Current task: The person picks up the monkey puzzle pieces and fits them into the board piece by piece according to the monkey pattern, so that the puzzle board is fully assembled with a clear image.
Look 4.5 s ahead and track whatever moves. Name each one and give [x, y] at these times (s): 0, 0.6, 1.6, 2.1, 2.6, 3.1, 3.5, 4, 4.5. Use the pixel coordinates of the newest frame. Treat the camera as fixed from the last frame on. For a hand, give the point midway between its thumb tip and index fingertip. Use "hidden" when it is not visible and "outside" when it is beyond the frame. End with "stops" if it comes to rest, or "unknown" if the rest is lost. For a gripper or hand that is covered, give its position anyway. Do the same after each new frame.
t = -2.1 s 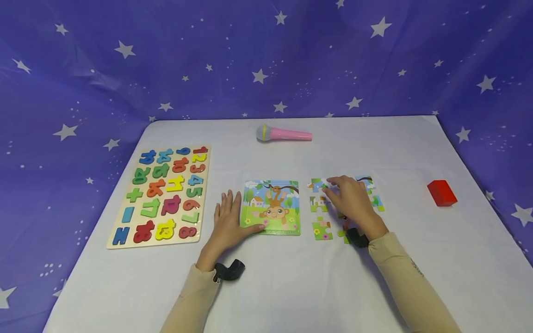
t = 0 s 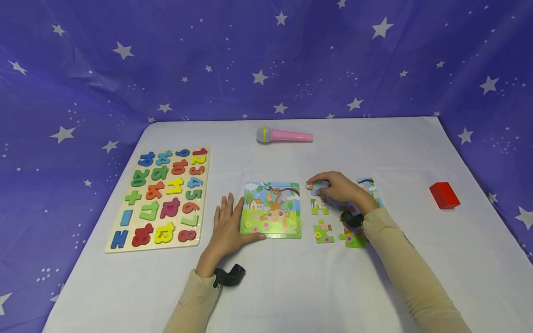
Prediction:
puzzle piece with cloud and treetop: [319, 187] [309, 182] [255, 186] [256, 188] [254, 192] stops
right hand: [311, 188] [300, 183] [250, 187] [250, 190] [249, 191] [255, 195] [254, 196] [252, 193] [254, 202]

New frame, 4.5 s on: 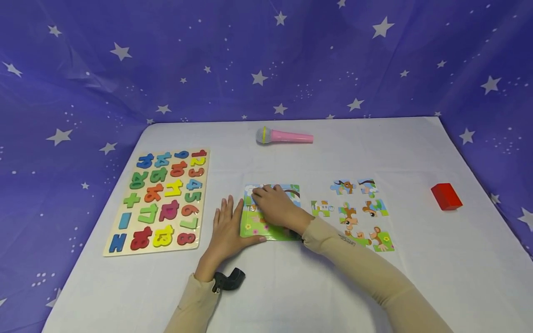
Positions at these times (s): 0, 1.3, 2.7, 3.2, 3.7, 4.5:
right hand: [253, 204] [251, 204] [274, 191] [330, 181] [345, 179] [344, 188]

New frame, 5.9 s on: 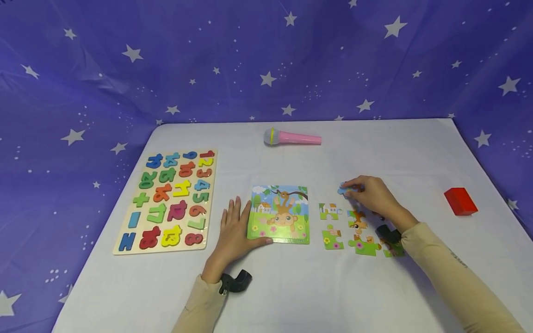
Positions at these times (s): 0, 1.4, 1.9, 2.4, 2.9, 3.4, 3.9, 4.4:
puzzle piece with monkey tail on branch: [349, 190] [299, 184] [284, 191] [275, 193] stops
right hand: [344, 191] [291, 183] [280, 188] [273, 193] [273, 195] [272, 196] [271, 214] [265, 214]

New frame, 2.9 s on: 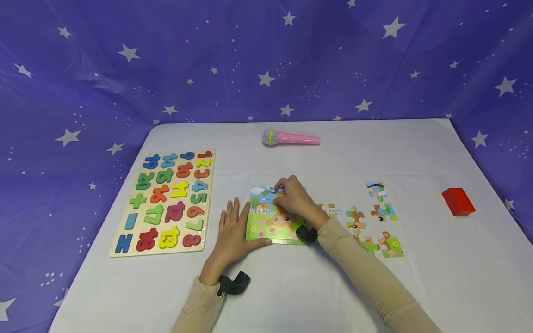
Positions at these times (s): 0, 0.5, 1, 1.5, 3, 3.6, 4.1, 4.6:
right hand: [272, 196] [271, 197] [270, 215] [264, 214] [367, 183] [382, 187] stops

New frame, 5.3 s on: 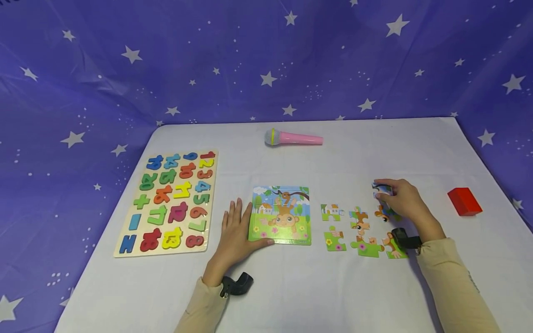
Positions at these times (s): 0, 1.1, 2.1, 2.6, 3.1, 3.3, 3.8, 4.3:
puzzle piece with branch end and sky: [382, 190] [356, 190] [299, 196] stops
right hand: [375, 188] [350, 190] [294, 194] [293, 196] [293, 195] [296, 204] [324, 207] [336, 210]

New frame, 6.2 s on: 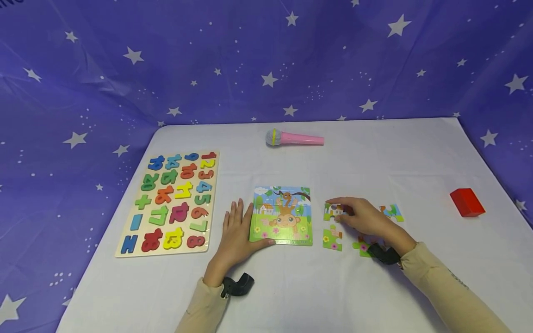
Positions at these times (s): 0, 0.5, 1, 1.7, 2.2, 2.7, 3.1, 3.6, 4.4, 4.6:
puzzle piece with little house: [334, 211] [332, 212] [302, 202] [267, 205] [265, 207] [263, 209] stops
right hand: [330, 212] [329, 209] [299, 200] [263, 203] [263, 208] [263, 212] [263, 233] [260, 239] [264, 232] [272, 225]

